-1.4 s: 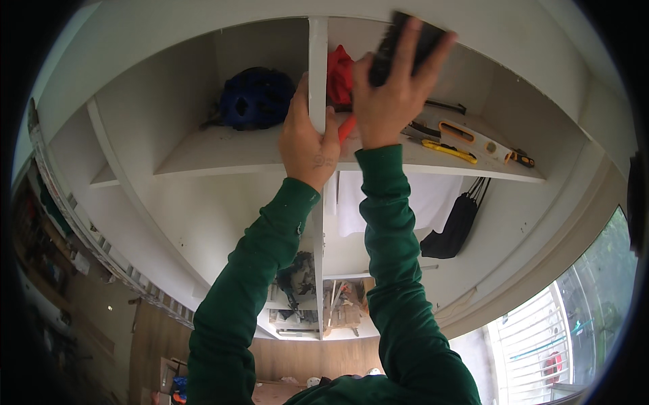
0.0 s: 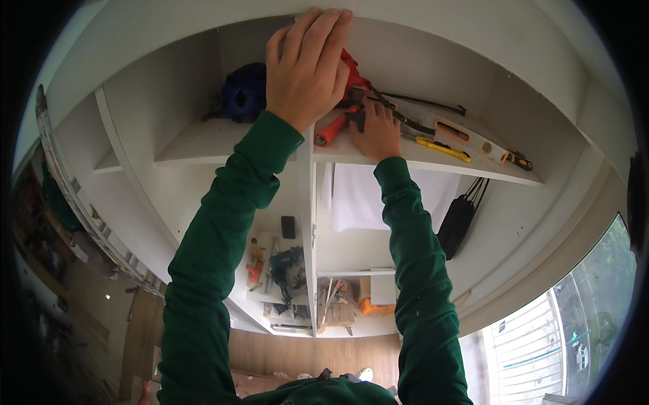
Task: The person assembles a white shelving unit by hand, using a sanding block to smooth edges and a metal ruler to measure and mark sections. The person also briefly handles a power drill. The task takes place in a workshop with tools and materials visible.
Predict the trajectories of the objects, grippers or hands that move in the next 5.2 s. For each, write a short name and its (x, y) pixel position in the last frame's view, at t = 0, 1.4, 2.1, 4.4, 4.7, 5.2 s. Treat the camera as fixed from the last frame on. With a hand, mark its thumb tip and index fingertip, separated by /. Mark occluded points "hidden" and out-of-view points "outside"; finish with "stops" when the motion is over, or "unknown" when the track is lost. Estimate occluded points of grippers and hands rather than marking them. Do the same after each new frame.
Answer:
black sanding block: (360, 117) (367, 129) stops
long metal file with yellow-black handle: (518, 160) (518, 160) (504, 153) (408, 272) (443, 229) (390, 81)
left hand: (337, 57)/(349, 16) (311, 53)/(337, 7) (312, 53)/(321, 15) (339, 67)/(348, 28) (319, 70)/(338, 14) (322, 72)/(313, 22)
right hand: (353, 124)/(366, 97) (397, 107)/(401, 110) (508, 158)/(508, 150) (397, 226)/(400, 217) (433, 245)/(422, 239) (395, 106)/(390, 111)

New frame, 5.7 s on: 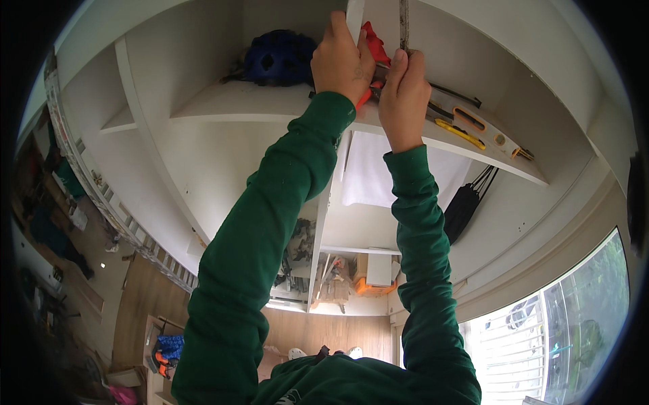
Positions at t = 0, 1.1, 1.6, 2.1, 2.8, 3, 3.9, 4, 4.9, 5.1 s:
long metal file with yellow-black handle: (404, 36) (407, 29) (410, 28) (403, 46) (409, 41) (411, 41) (404, 40) (399, 53) (405, 46) (398, 50)
right hand: (397, 54)/(399, 65) (391, 51)/(399, 63) (392, 47)/(399, 59) (390, 58)/(397, 70) (392, 65)/(398, 74) (392, 66)/(397, 76) (388, 60)/(395, 72) (386, 65)/(392, 76) stops

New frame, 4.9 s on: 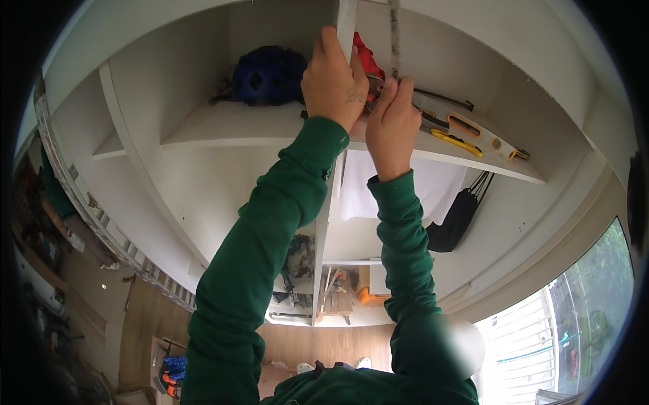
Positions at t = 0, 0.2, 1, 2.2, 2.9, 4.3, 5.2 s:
long metal file with yellow-black handle: (396, 58) (389, 62) (395, 63) (389, 61) (399, 64) (434, 129) (423, 130)
left hand: (354, 54)/(336, 41) (355, 54)/(337, 41) (356, 55)/(336, 41) (356, 52)/(336, 40) (355, 51)/(336, 42) (387, 9)/outside (354, 53)/(318, 28)
right hand: (380, 82)/(387, 92) (380, 84)/(387, 92) (390, 77)/(394, 85) (378, 80)/(382, 90) (386, 83)/(389, 92) (422, 152)/(420, 143) (415, 156)/(417, 145)

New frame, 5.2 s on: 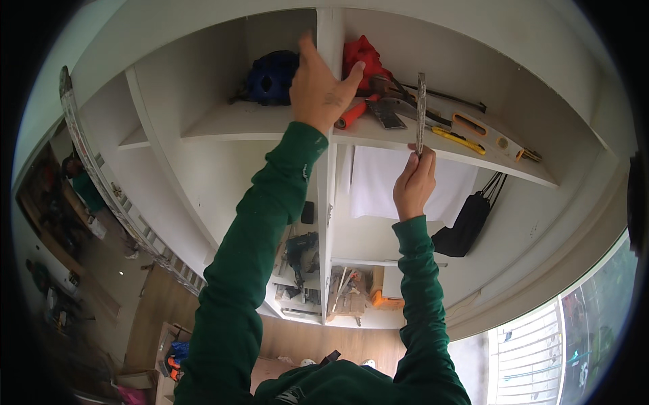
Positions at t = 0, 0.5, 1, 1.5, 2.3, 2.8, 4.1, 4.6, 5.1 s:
long metal file with yellow-black handle: (420, 127) (392, 44) (384, 39) (388, 17) (402, 23) (398, 29) (372, 44) (372, 36) (367, 14)
left hand: (344, 56)/(311, 36) (342, 58)/(324, 45) (346, 61)/(325, 44) stops
right hand: (412, 152)/(414, 142) (386, 69)/(395, 64) (374, 62)/(387, 71) (373, 42)/(385, 54) (385, 46)/(396, 58) (383, 49)/(392, 60) (365, 68)/(379, 75) (363, 55)/(380, 63) (363, 39)/(377, 48)

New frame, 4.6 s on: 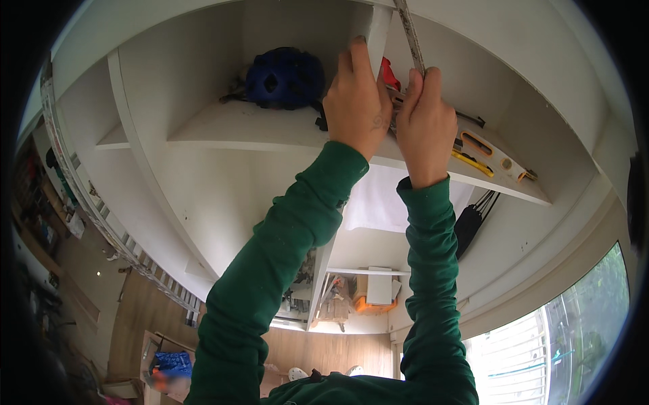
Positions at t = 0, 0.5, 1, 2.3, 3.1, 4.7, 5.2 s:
long metal file with yellow-black handle: (415, 49) (414, 23) (418, 33) (410, 43) (426, 71) (403, 26) (452, 146)
left hand: (376, 77)/(360, 44) (379, 79)/(362, 44) (378, 84)/(363, 46) (383, 80)/(362, 44) (389, 61)/(360, 39) (365, 101)/(348, 66) (387, 114)/(360, 73)
right hand: (403, 68)/(417, 79) (407, 50)/(417, 62) (403, 55)/(417, 71) (402, 62)/(416, 73) (419, 108)/(422, 103) (393, 57)/(400, 72) (440, 177)/(445, 177)

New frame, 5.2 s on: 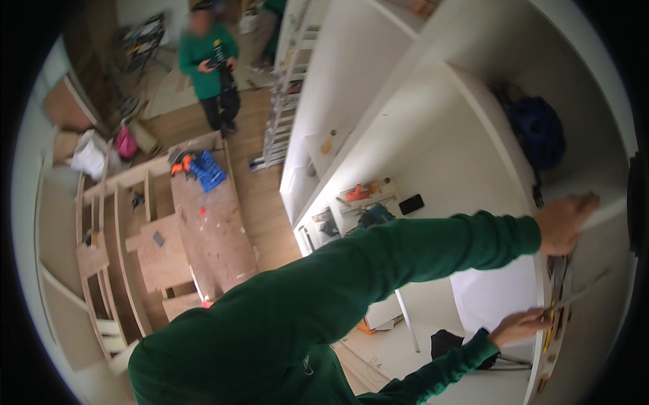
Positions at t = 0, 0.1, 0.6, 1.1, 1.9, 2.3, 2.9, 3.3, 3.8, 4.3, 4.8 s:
long metal file with yellow-black handle: (568, 301) (554, 307) (557, 294) hidden hidden hidden hidden hidden hidden hidden hidden
black device with cable and pouch: (219, 64) (219, 64) (219, 64) (219, 64) (219, 64) (219, 64) (280, 207) (275, 219) (263, 220) (261, 217) (261, 209)
left hand: (575, 235)/(593, 195) (574, 238)/(591, 199) (582, 247)/(595, 213) (578, 248)/(590, 219) (235, 208)/(236, 211) (250, 195)/(262, 199) (273, 207)/(273, 207) (266, 213)/(265, 217) (252, 210)/(254, 214) stops
right hand: (544, 308)/(542, 312) (532, 318)/(532, 322) (551, 307)/(554, 307) (565, 268)/(570, 268) (483, 268)/(496, 259) (438, 265)/(450, 257) (430, 264)/(442, 256) (433, 257)/(445, 249) (432, 250)/(442, 241) (435, 250)/(446, 241) (450, 252)/(462, 242)

